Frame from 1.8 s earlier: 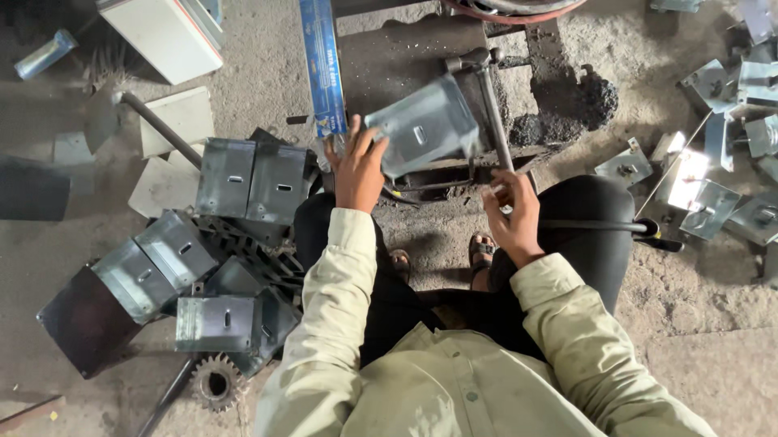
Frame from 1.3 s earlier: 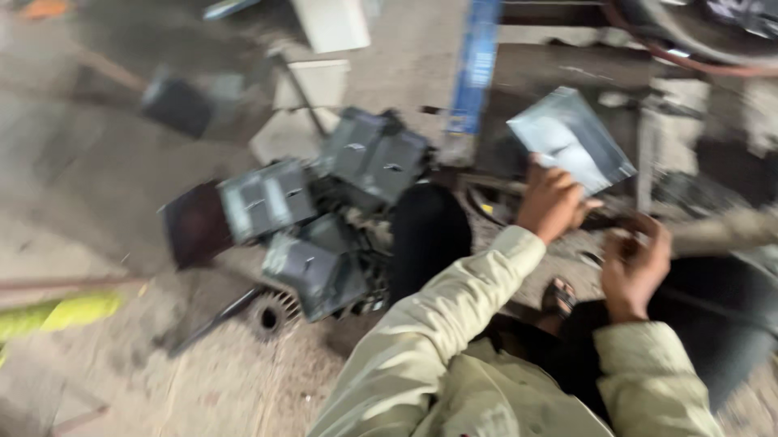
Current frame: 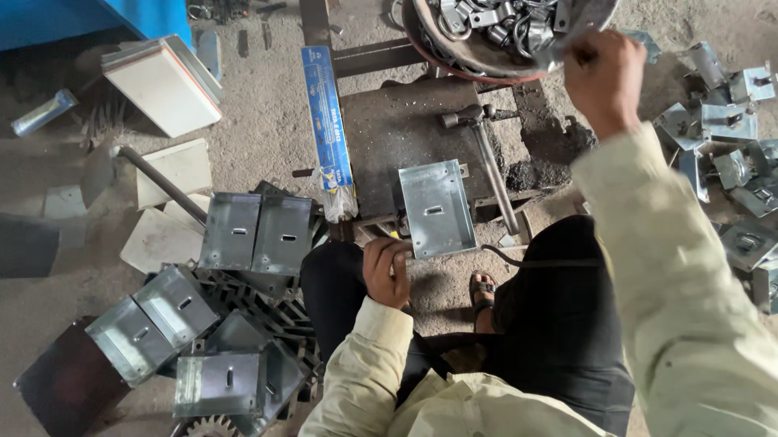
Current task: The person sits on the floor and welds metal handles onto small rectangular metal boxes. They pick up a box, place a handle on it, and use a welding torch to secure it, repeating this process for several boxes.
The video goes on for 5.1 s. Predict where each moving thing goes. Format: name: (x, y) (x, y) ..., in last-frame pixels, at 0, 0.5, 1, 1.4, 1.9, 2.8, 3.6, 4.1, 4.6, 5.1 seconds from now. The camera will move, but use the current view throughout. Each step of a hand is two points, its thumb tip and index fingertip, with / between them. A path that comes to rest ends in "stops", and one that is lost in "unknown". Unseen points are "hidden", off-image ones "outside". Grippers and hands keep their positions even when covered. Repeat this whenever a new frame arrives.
galvanized metal box with slot: (436, 209) (436, 209) (436, 209) (427, 198) (430, 200) (429, 205) (433, 196) (426, 168) (414, 157) (409, 161)
shiny looped metal handle: (559, 51) (460, 279) (443, 228) (432, 210) (432, 208) (436, 210) (436, 201) (435, 190) (433, 177) (423, 183)
ball-peen hammer: (487, 158) (487, 158) (487, 158) (487, 158) (485, 171) hidden (543, 232) (503, 197) (530, 202) (456, 215)
left hand: (400, 249)/(406, 242) (432, 266)/(429, 273) (464, 266)/(458, 242) (443, 252)/(447, 236) (444, 244)/(446, 236) (452, 245)/(448, 229) (454, 234)/(450, 224) (433, 173)/(426, 186) (402, 116)/(395, 140) (401, 118)/(398, 140)
right hand: (579, 51)/(572, 53) (484, 279)/(478, 253) (449, 216)/(446, 206) (450, 204)/(435, 192) (491, 222)/(498, 220) (588, 325)/(578, 297) (506, 267)/(501, 264) (497, 240)/(509, 214) (513, 255)/(527, 253) (467, 255)/(469, 231)

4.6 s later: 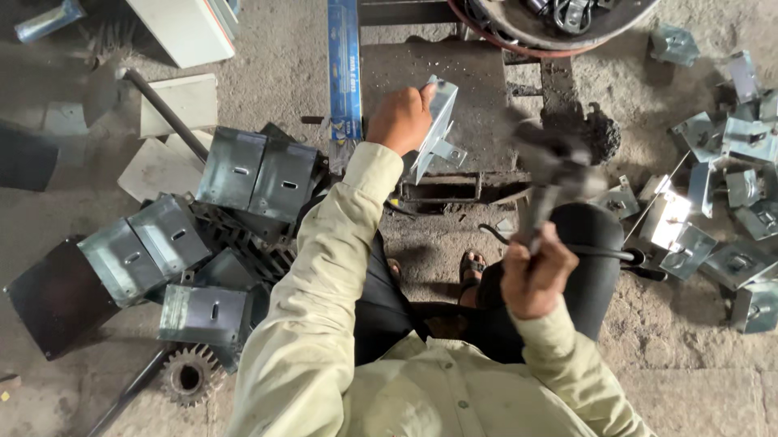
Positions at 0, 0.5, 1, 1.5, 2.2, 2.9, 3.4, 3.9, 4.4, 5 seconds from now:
galvanized metal box with slot: (434, 129) (428, 132) (426, 126) (417, 122) (414, 117) (410, 113) (416, 115) stops
shiny looped metal handle: (449, 153) (437, 158) (437, 144) (438, 130) (416, 107) (416, 107) (422, 108) (418, 110) (418, 107) (421, 114)
ball-peen hammer: (547, 188) (466, 194) (458, 194) (519, 145) (500, 144) stops
black welding electrode holder with rod: (644, 267) (644, 267) (644, 267) (644, 267) (644, 267) (681, 251) (616, 243) (619, 240) (627, 236) (572, 241)
left hand: (430, 83)/(417, 109) (428, 86)/(419, 110) (426, 83)/(418, 109) (392, 83)/(400, 108) (410, 106)/(407, 94) (411, 103)/(405, 95) (417, 103)/(415, 94) stops
right hand: (520, 238)/(536, 237) (472, 233)/(478, 209) (470, 231)/(478, 212) (508, 193)/(526, 179) (691, 275)/(663, 296) (714, 227)/(711, 225) (566, 239)/(656, 211) (572, 245)/(648, 225) (574, 242)/(647, 223) (537, 256)/(600, 226)

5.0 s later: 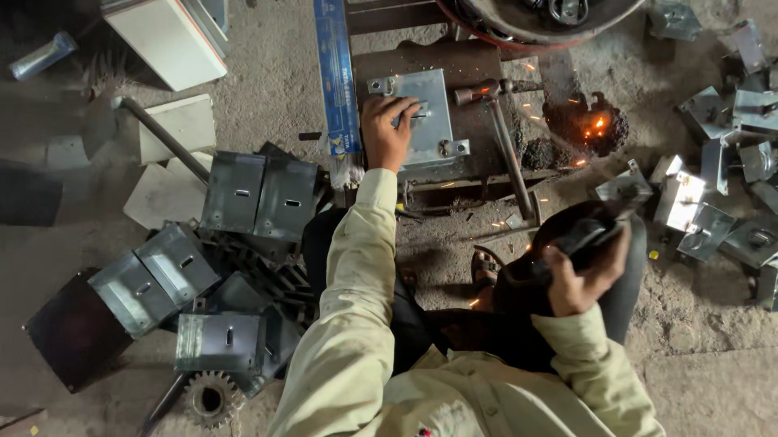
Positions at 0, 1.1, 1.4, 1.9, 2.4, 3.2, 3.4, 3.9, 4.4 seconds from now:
black welding electrode holder with rod: (588, 237) (541, 236) (540, 234) (552, 231) (540, 229) (541, 233) (537, 234) (538, 230) (548, 227)
left hand: (415, 106)/(413, 99) (414, 110)/(414, 104) (412, 111)/(414, 105) (410, 111)/(409, 103) (407, 113)/(410, 105) (412, 111)/(415, 108) (416, 106)/(416, 105) (404, 117)/(399, 107) (410, 111)/(411, 106)
right hand: (553, 250)/(618, 214) (506, 259)/(554, 209) (507, 258)/(553, 208) (515, 253)/(562, 209) (512, 251)/(549, 207) (510, 251)/(553, 207) (507, 254)/(548, 204) (507, 249)/(546, 204) (512, 248)/(558, 204)

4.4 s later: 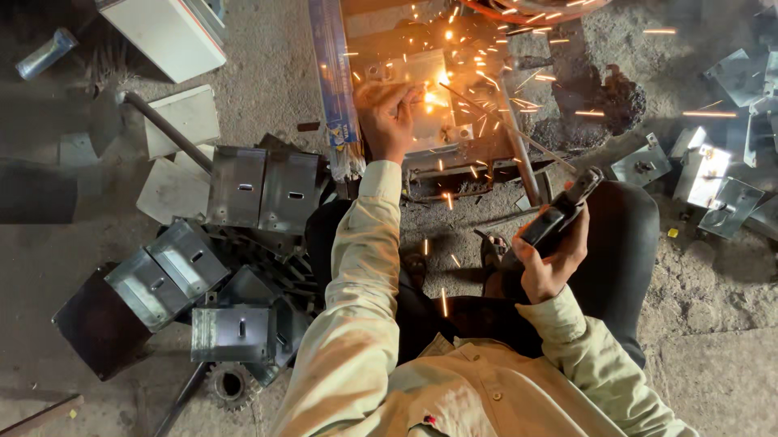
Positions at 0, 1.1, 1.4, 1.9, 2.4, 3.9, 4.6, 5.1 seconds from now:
galvanized metal box with slot: (413, 103) (417, 105) (417, 105) (418, 108) (420, 93) (434, 138) (436, 125) (438, 124)
shiny looped metal handle: hidden (422, 103) (425, 101) (423, 99) (420, 82) (440, 146) (438, 129) (438, 119)
black welding electrode holder with rod: (558, 214) (659, 232) (732, 272) (668, 279) (660, 272) (660, 272) (662, 264) (663, 258)
left hand: (411, 93)/(412, 87) (415, 95)/(420, 87) (417, 93)/(416, 87) (409, 101)/(393, 84) (470, 129)/(387, 124) (377, 179)/(435, 175) (409, 183)/(412, 153) (395, 169)/(390, 91)
right hand: (519, 237)/(569, 188) (640, 237)/(687, 200) outside/(744, 267) (695, 273)/(652, 275) (694, 212)/(672, 212) (692, 258)/(716, 240) (649, 243)/(643, 253) (683, 256)/(637, 244)

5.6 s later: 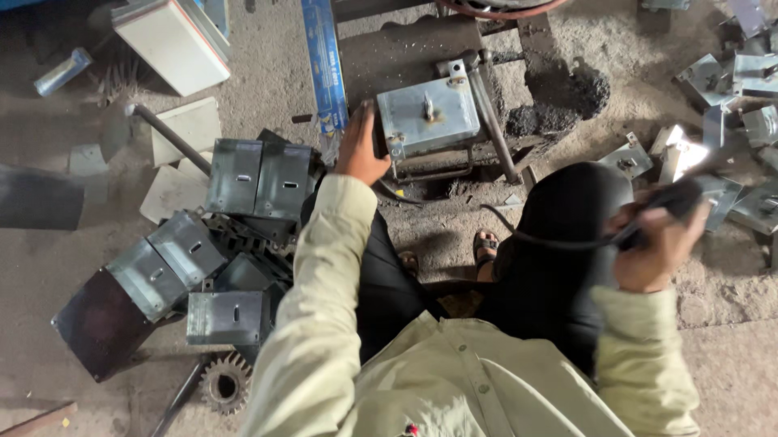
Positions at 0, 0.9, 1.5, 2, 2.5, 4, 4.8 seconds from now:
black welding electrode holder with rod: (663, 209) (552, 195) (563, 190) (550, 190) (549, 190) (578, 166) (368, 255)
left hand: (390, 153)/(370, 102) (365, 166)/(360, 158) (365, 167)/(363, 158) (362, 165)/(360, 158) (363, 169)/(360, 159) (400, 185)/(397, 173) (436, 220)/(434, 209)
right hand: (672, 208)/(686, 177) (518, 214)/(579, 167) (530, 211)/(587, 165) (516, 209)/(574, 162) (516, 212)/(568, 165) (517, 198)/(616, 146) (386, 282)/(360, 247)

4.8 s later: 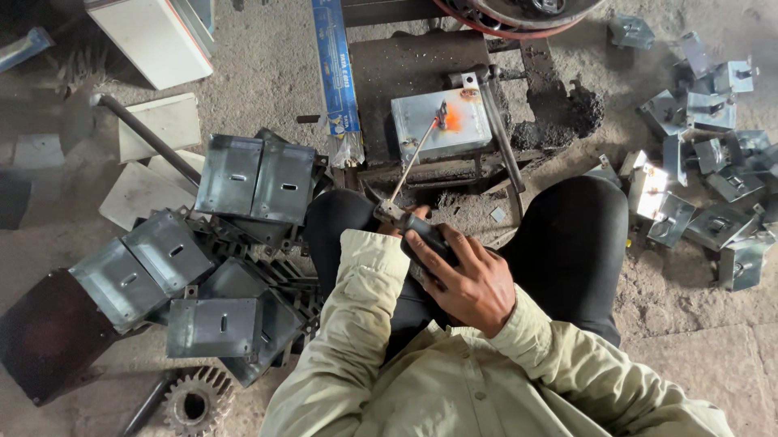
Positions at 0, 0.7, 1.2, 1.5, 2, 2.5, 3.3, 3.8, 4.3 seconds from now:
black welding electrode holder with rod: (422, 237) (417, 225) (411, 221) (409, 221) (413, 230) (419, 225) (416, 225) (445, 238) (633, 247)
left hand: (421, 230)/(419, 220) (421, 229)/(419, 219) (422, 230)/(421, 219) (423, 229)/(423, 219) (424, 229)/(423, 219) (422, 230)/(422, 219) (422, 230)/(422, 218) (426, 224)/(426, 211) (391, 174)/(365, 103)
right hand: (420, 271)/(407, 232) (429, 268)/(406, 226) (429, 264)/(400, 223) (427, 261)/(400, 230) (420, 266)/(398, 233) (430, 270)/(406, 227) (430, 264)/(404, 222) (447, 252)/(461, 234) (675, 252)/(649, 243)

